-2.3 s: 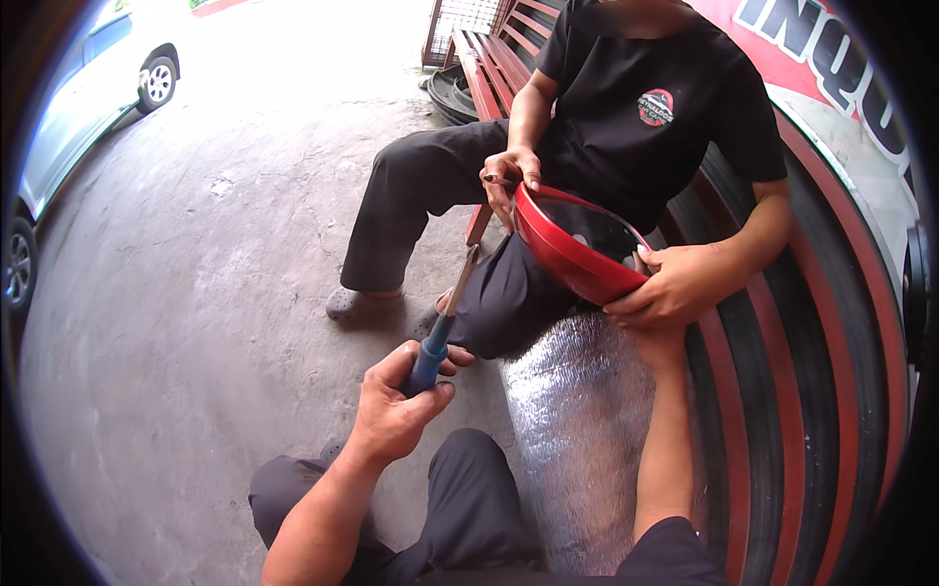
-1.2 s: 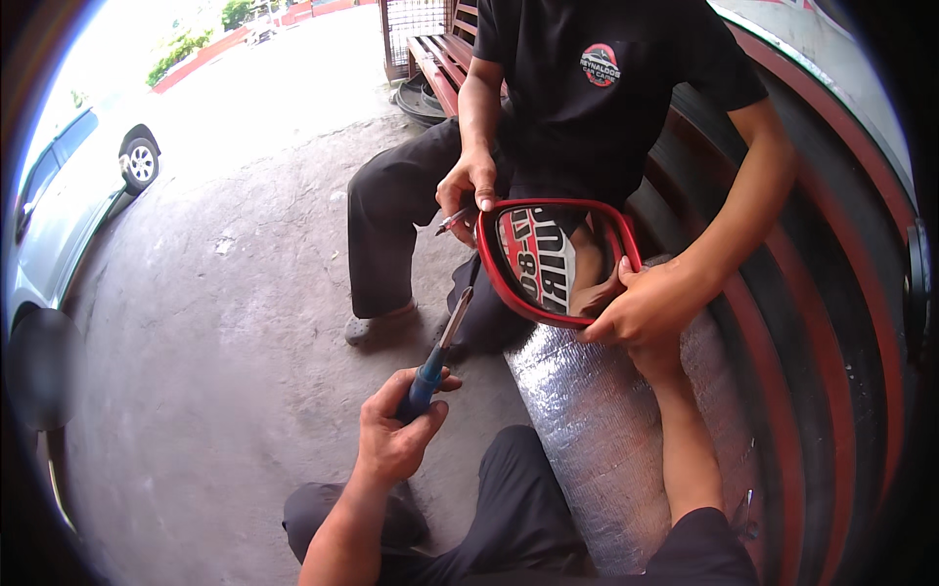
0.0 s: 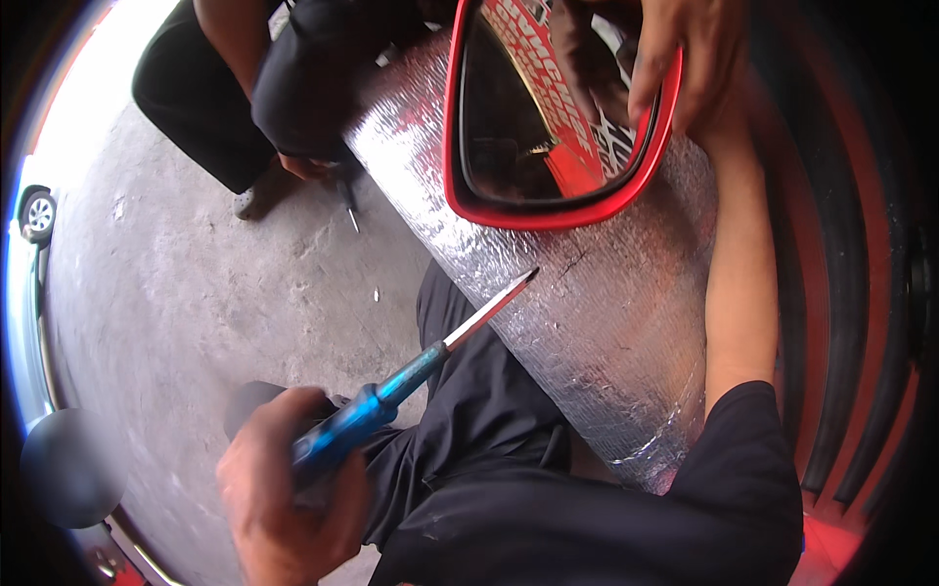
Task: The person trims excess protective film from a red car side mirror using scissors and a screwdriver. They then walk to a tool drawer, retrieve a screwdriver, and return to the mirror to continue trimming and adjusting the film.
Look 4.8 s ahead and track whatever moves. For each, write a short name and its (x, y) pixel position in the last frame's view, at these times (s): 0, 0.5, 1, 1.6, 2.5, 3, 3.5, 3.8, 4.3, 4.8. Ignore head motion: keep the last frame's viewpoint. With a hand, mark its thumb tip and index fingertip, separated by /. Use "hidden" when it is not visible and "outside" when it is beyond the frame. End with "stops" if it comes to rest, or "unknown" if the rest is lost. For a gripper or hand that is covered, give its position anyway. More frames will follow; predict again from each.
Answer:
blue-handled screwdriver: (393, 393) (339, 323) (473, 319) (464, 311) (439, 294) (442, 313) (422, 325) (443, 334) (437, 330) (433, 330)
red car side mirror: (558, 105) (529, 110) (531, 93) (538, 97) (513, 97) (508, 100) stops
left hand: (334, 448)/(302, 387) (282, 421)/(274, 376) (367, 406)/(420, 351) (398, 406)/(411, 346) (414, 356)/(399, 304) (417, 389)/(395, 333) (417, 401)/(339, 350) (448, 399)/(355, 343) (435, 380)/(320, 338) (459, 384)/(365, 339)
right hand: (663, 27)/(658, 9) (639, 46)/(644, 26) (640, 69)/(640, 51) (647, 65)/(637, 65) (643, 64)/(632, 73) (635, 71)/(629, 80) (636, 70)/(628, 81) (629, 74)/(629, 82) (628, 74)/(630, 81) (638, 70)/(621, 69)

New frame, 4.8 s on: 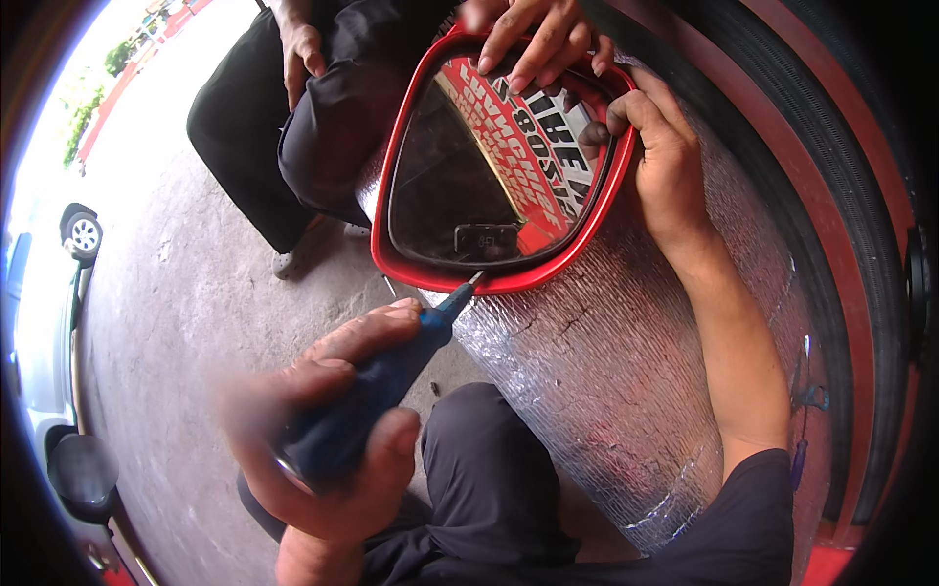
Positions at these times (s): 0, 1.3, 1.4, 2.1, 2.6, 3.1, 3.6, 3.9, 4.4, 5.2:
blue-handled screwdriver: (396, 362) (413, 341) (407, 340) (369, 336) (391, 350) (410, 358) (418, 361) (422, 365) (420, 362) (391, 331)
red car side mirror: (500, 163) (489, 189) (491, 185) (480, 191) (481, 187) (486, 189) (484, 190) (490, 192) (487, 188) (470, 167)
left hand: (422, 417)/(332, 361) (391, 394)/(351, 355) (383, 394)/(347, 357) (347, 383)/(315, 333) (372, 396)/(340, 344) (392, 406)/(364, 351) (411, 413)/(379, 363) (425, 415)/(384, 391) (427, 404)/(389, 388) (398, 376)/(358, 351)
right hand: (620, 112)/(605, 115) (627, 110)/(614, 76) (634, 99)/(595, 68) (581, 108)/(582, 64) (585, 109)/(586, 67) (584, 113)/(585, 70) (585, 117)/(588, 69) (587, 120)/(594, 67) (580, 126)/(589, 69) (568, 59)/(564, 36)

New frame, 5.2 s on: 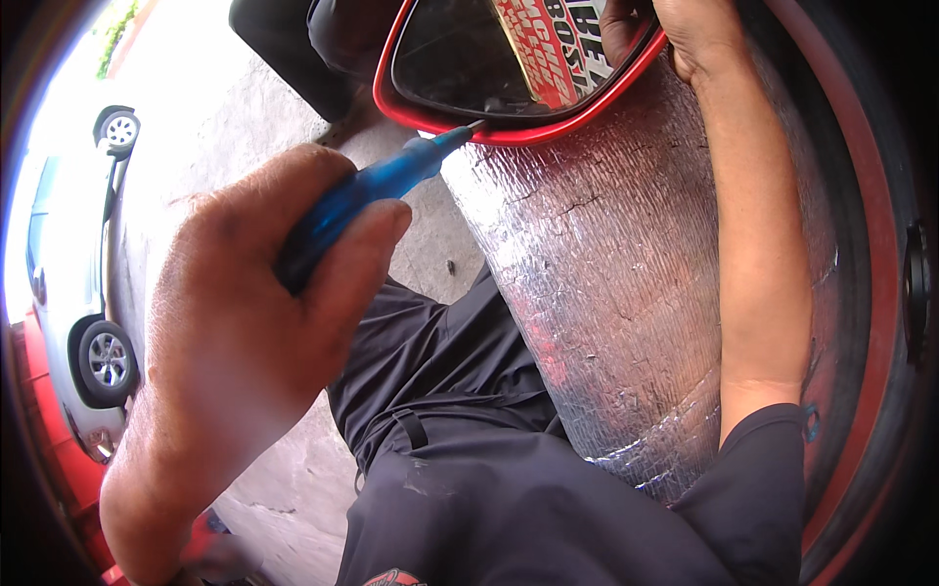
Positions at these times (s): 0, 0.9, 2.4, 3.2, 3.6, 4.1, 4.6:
blue-handled screwdriver: (379, 183) (361, 196) (369, 186) (396, 213) (427, 215) (423, 229) (414, 230)
left hand: (375, 228)/(345, 202) (354, 231)/(325, 194) (280, 255)/(266, 176) (365, 241)/(259, 200) (410, 267)/(265, 213) (441, 315)/(287, 224) (395, 295)/(270, 257)

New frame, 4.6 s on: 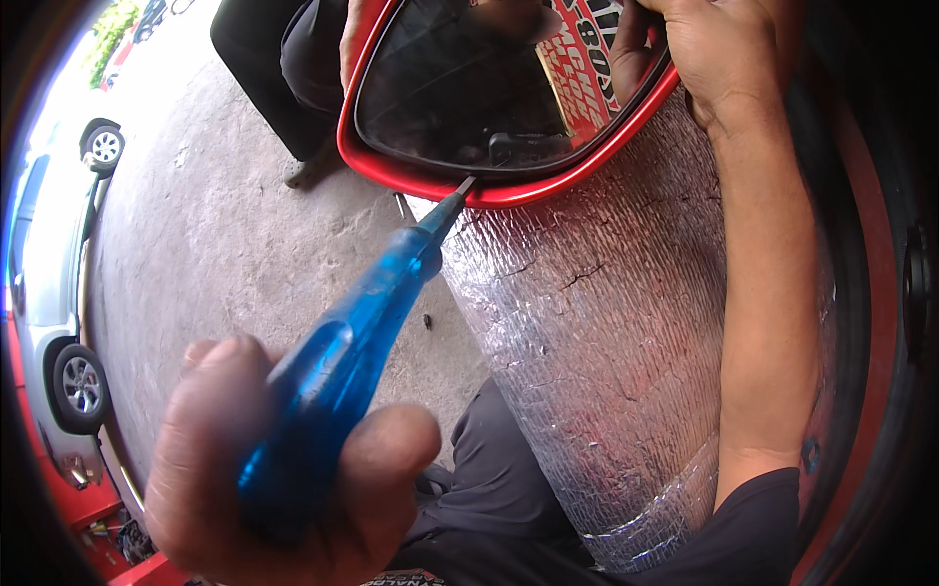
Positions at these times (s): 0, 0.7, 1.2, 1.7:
blue-handled screwdriver: (371, 311) (377, 304) (397, 300) (372, 315)
left hand: (348, 398)/(182, 345) (393, 396)/(214, 307) (387, 393)/(224, 307) (394, 403)/(206, 302)

